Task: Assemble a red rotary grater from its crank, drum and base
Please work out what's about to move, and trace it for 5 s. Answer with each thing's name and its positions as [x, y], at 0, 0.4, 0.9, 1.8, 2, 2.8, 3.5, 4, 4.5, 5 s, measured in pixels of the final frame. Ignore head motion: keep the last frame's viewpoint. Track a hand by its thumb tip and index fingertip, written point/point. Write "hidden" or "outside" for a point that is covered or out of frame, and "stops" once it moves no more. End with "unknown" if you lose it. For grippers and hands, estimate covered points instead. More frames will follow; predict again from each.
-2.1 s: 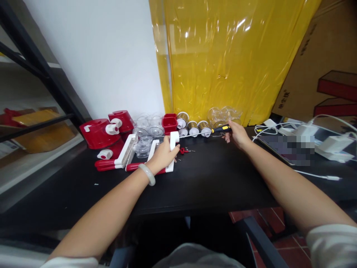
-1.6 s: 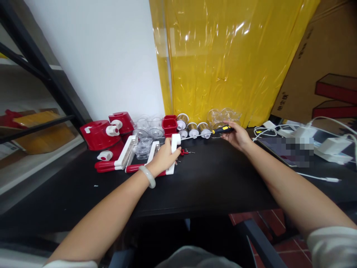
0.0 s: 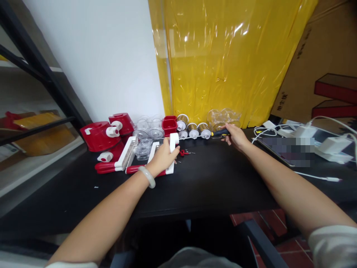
black and yellow screwdriver: [214, 133] [213, 134] [214, 133] [214, 133] [214, 133] [214, 132] [214, 133] [214, 133] [223, 128] [218, 132]
left hand: [180, 147]/[175, 143] [179, 147]/[174, 143] [180, 148]/[175, 144] [180, 147]/[175, 144] [180, 148]/[175, 144] [179, 148]/[174, 144] [179, 147]/[174, 144] [180, 147]/[174, 144] [179, 144]/[175, 140] [177, 145]/[185, 139]
right hand: [224, 123]/[221, 128] [224, 127]/[222, 127] [226, 126]/[222, 126] [227, 123]/[224, 127] [225, 126]/[225, 126] [225, 125]/[224, 126] [224, 124]/[222, 127] [223, 124]/[221, 127] [233, 120]/[232, 126] [228, 127]/[226, 128]

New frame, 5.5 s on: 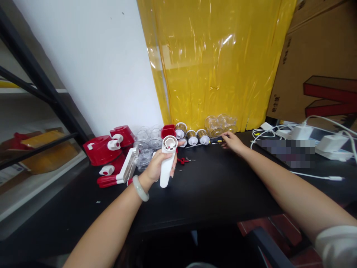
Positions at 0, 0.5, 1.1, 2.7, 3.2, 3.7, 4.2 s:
white crank with red grip: [167, 163] [173, 166] [217, 162] [226, 160] stops
black and yellow screwdriver: [214, 142] [208, 148] [211, 148] hidden hidden hidden hidden
clear plastic grater housing: [229, 124] [229, 124] [229, 125] [195, 156] [191, 156] stops
small clear plastic cover: hidden hidden hidden [142, 161] [143, 160] [139, 149] [176, 105]
left hand: [174, 155]/[184, 146] [182, 155]/[181, 154] [221, 167]/[222, 164] [139, 158]/[142, 156] [143, 158]/[145, 158] [139, 148]/[139, 147] [177, 111]/[175, 108]
right hand: [220, 136]/[221, 137] [216, 151]/[214, 146] [232, 121]/[233, 121] [196, 149]/[199, 149] [195, 155]/[196, 151] [195, 143]/[189, 130] [181, 108]/[174, 103]

